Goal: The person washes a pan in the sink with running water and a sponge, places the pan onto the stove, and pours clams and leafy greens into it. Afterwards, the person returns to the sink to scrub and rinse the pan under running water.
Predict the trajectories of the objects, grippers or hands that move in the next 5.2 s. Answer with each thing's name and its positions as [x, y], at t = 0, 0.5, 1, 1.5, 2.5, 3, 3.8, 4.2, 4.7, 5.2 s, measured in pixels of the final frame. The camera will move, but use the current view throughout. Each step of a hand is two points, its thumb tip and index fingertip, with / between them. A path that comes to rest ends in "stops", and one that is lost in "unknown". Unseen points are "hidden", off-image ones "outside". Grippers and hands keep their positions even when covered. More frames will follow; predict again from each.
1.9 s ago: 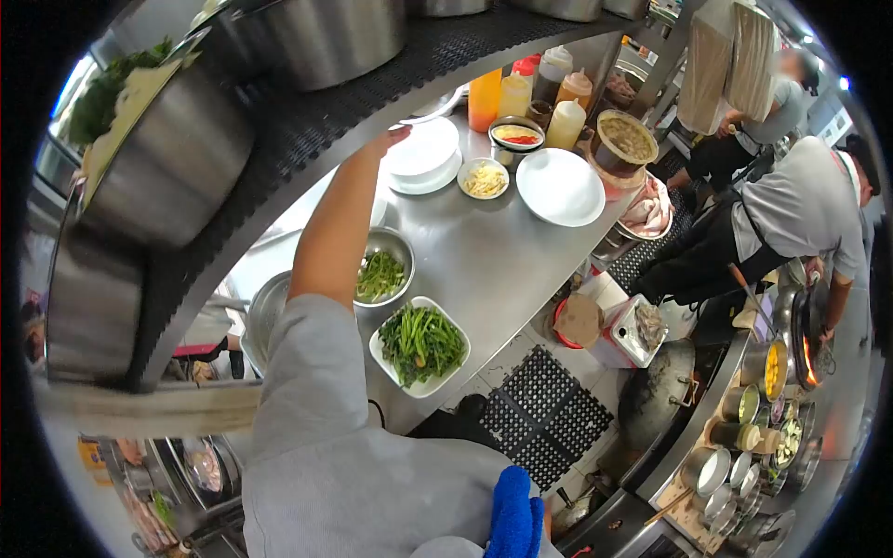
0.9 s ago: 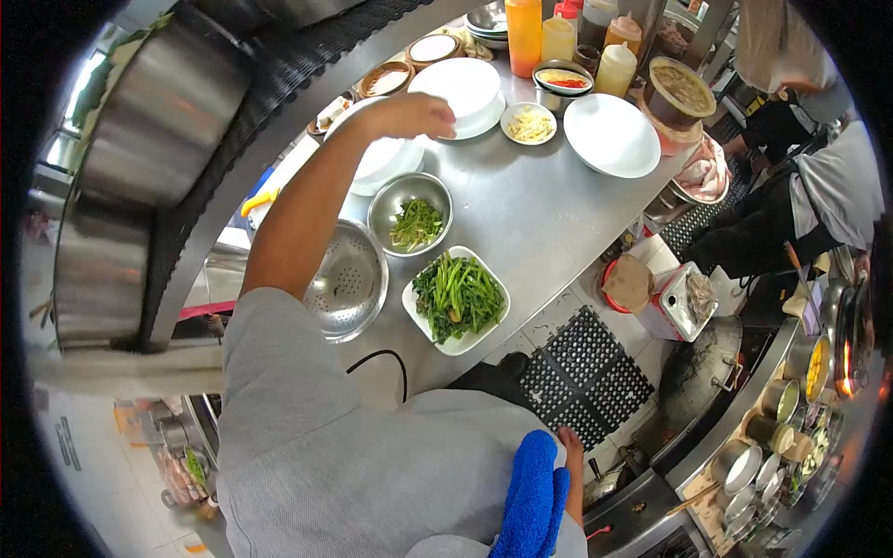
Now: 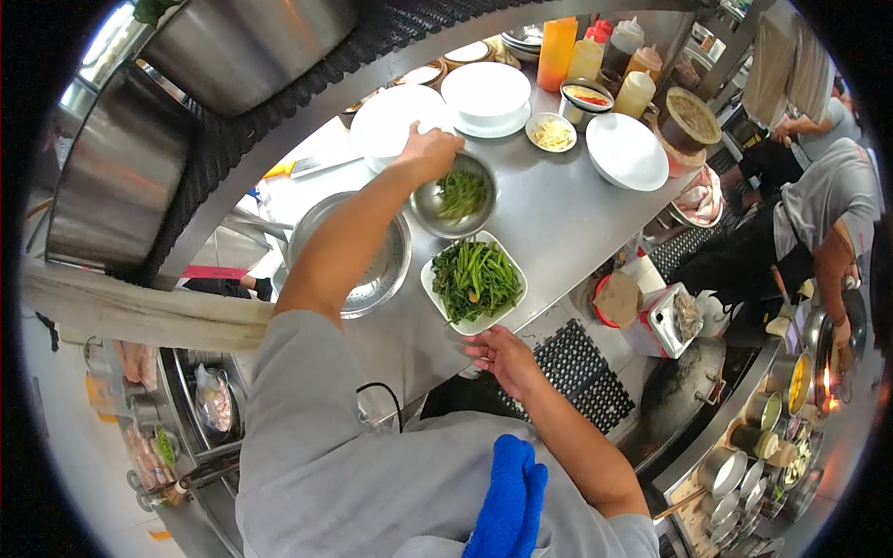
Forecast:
steel bowl of chopped greens: [453, 194] [514, 196] [620, 438] [589, 493] hidden hidden hidden hidden hidden hidden
square white dish of leafy greens: [474, 282] [505, 282] [550, 282] hidden hidden hidden hidden hidden hidden hidden
long steel ladle: hidden hidden hidden hidden hidden hidden [229, 536] outside outside outside
left hand: [446, 157]/[456, 152] [470, 164]/[468, 153] [617, 423]/[617, 413] [599, 484]/[603, 483] [489, 361]/[504, 366] outside outside outside outside outside
right hand: [484, 332]/[474, 325] [494, 340]/[486, 330] [604, 497]/[594, 485] outside outside outside [214, 521]/[209, 518] outside outside outside

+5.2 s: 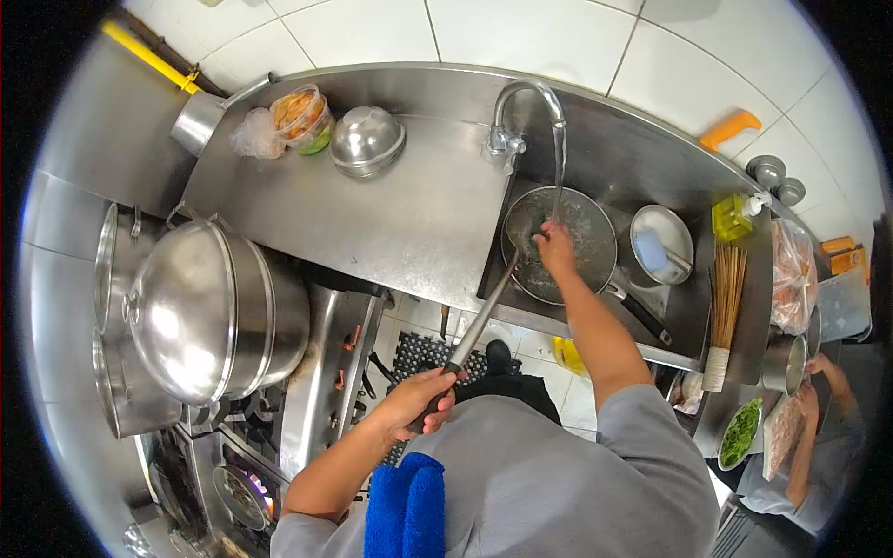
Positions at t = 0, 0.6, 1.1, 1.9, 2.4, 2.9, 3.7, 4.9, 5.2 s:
long steel ladle: [484, 312] [491, 315] [482, 327] [454, 357] [168, 425] [248, 466] [269, 464] hidden hidden
green scouring pad: [539, 230] [570, 219] [536, 240] hidden hidden hidden hidden hidden hidden
left hand: [451, 375]/[463, 379] [449, 395]/[452, 395] [429, 402]/[423, 375] [393, 431]/[385, 415] [252, 476]/[247, 479] [296, 491]/[294, 497] [305, 479]/[306, 485] [534, 339]/[539, 343] [515, 330]/[523, 336]
right hand: [537, 238]/[543, 228] [575, 233]/[577, 220] [551, 244]/[543, 225] [578, 264]/[579, 276] [567, 268]/[565, 276] [546, 272]/[549, 277] [638, 299]/[646, 286] [542, 259]/[541, 258] [560, 279]/[555, 269]

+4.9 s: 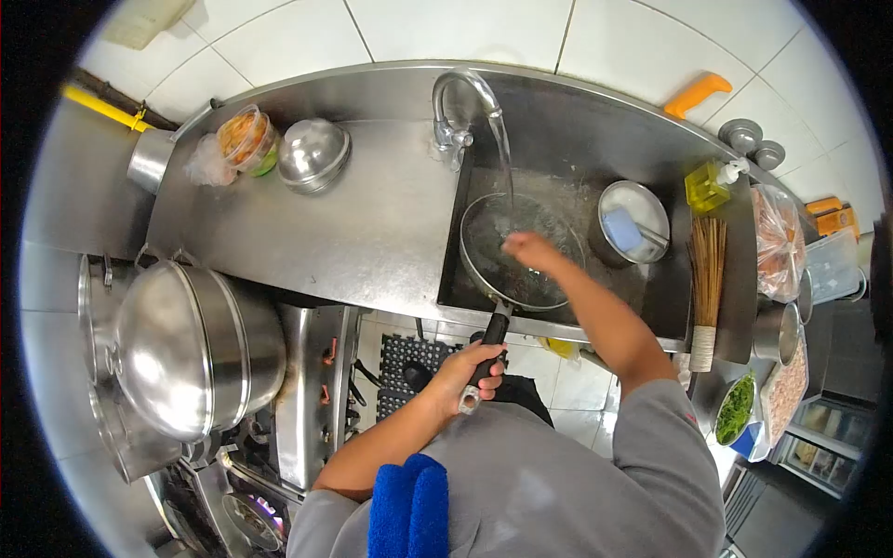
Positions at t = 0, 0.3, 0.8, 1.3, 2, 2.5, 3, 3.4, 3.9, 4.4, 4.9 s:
green scouring pad: hidden hidden [512, 250] [504, 269] [502, 268] [481, 242] [470, 234] hidden hidden hidden [541, 211]
gray frying pan with black handle: [522, 251] [519, 241] [517, 227] [519, 228] [522, 232] [527, 232] [532, 230] [536, 223] [524, 235] [515, 234] [512, 230]
left hand: [497, 346]/[504, 347] [477, 338]/[487, 342] [483, 333]/[485, 342] [481, 335]/[483, 344] [479, 333]/[486, 342] [498, 339]/[490, 345] [494, 339]/[490, 347] [501, 332]/[496, 340] [479, 350]/[468, 356] stops
right hand: [505, 254]/[504, 252] [529, 270]/[523, 260] [517, 269]/[512, 247] [508, 279]/[504, 272] [508, 276]/[506, 272] [492, 254]/[477, 245] [474, 248]/[464, 237] [483, 194]/[487, 179] [534, 294]/[525, 292] [540, 288]/[540, 285] [535, 233]/[532, 226]

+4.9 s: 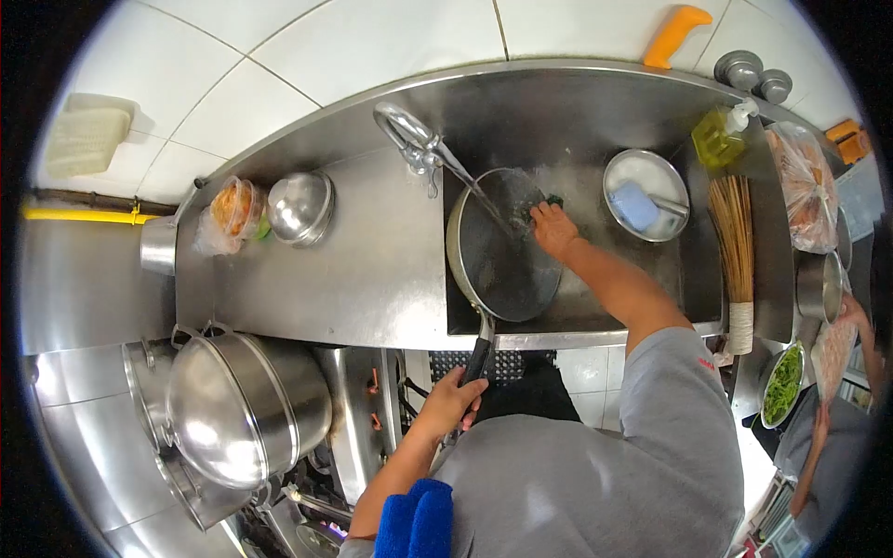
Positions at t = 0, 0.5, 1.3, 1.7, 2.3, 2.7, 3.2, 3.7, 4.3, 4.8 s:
green scouring pad: [544, 205] [478, 219] [520, 206] [520, 215] [484, 279] [487, 196] hidden hidden [564, 227] [566, 196]
gray frying pan with black handle: [505, 246] [506, 242] [508, 242] [508, 242] [509, 242] [520, 243] [511, 242] [506, 244] [522, 246] [530, 291]
right hand: [542, 231]/[538, 223] [482, 235]/[474, 215] [529, 239]/[523, 225] [525, 229]/[521, 217] [491, 278]/[481, 264] [484, 201]/[492, 191] [476, 174]/[478, 170] [537, 270]/[533, 263] [578, 249]/[579, 231] [554, 186]/[563, 203]

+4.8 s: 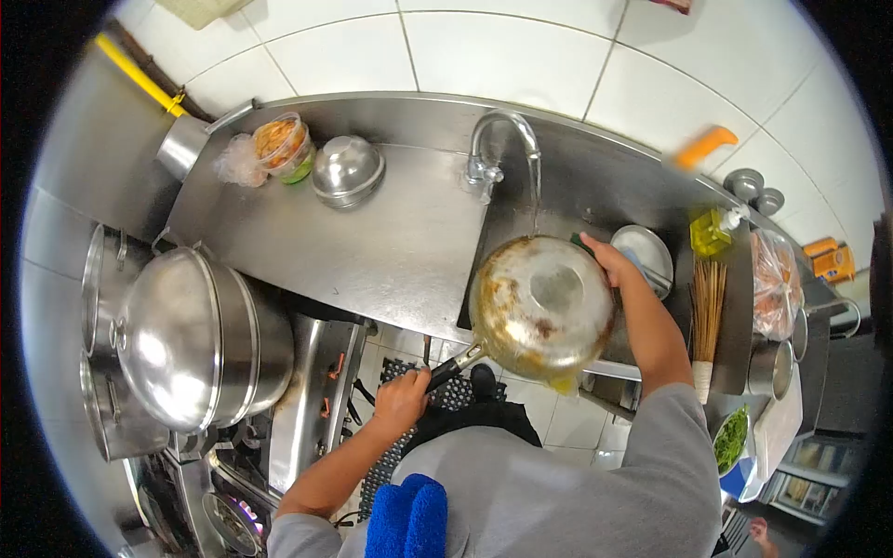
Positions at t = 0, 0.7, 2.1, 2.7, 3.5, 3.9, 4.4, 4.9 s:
green scouring pad: [582, 244] [550, 299] hidden hidden [426, 264] [441, 284] stops
gray frying pan with black handle: [541, 307] [561, 297] [530, 261] [546, 280] [310, 239] [297, 296] [333, 284] [334, 288]
left hand: [426, 391]/[426, 372] [453, 394]/[451, 379] [481, 407]/[478, 402] [455, 403]/[446, 391] [373, 439]/[368, 440] [379, 456]/[377, 457] [368, 437]/[378, 440] [378, 438]/[384, 442]
right hand: [581, 230]/[578, 248] [544, 348]/[540, 328] [527, 302]/[523, 294] [565, 313]/[563, 307] [442, 286]/[439, 270] [569, 288]/[572, 286] [559, 292]/[561, 286] [557, 290]/[561, 289]

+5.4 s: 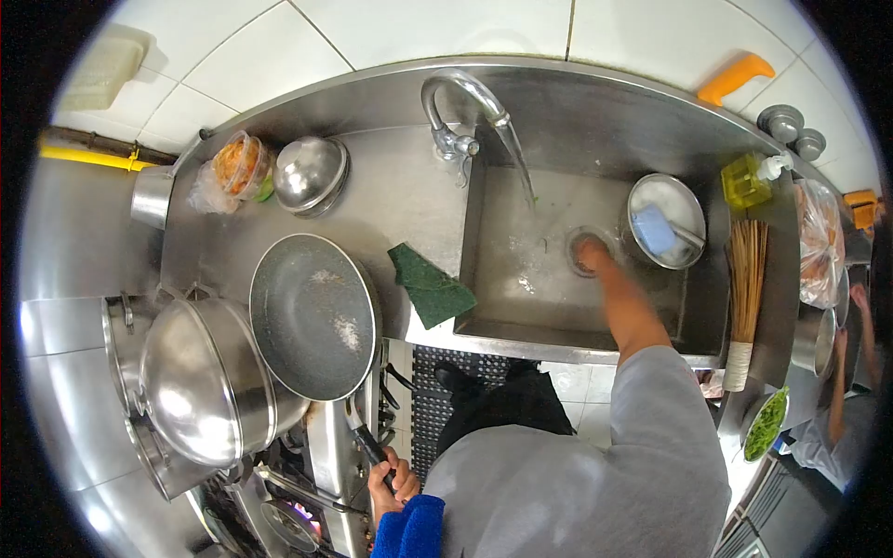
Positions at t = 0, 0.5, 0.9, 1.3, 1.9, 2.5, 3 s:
green scouring pad: [430, 286] [430, 286] [430, 286] [430, 286] [424, 265] [745, 247] [766, 299]
gray frying pan with black handle: [314, 317] [317, 327] [343, 376] [303, 386] [301, 341] [312, 333] [309, 334]
small bunch of food scraps: hidden [630, 279] [676, 534] hidden hidden hidden hidden
left hand: [383, 461]/[391, 466] [371, 459]/[380, 464] [375, 450]/[384, 454] [353, 464]/[376, 462] [362, 466]/[373, 462] [372, 462]/[384, 459] [374, 462]/[387, 457]
right hand: [576, 252]/[576, 252] [625, 294]/[620, 290] [669, 540]/[666, 536] [609, 488]/[616, 479] [442, 295]/[428, 283] [751, 272]/[758, 254] [713, 269]/[723, 248]

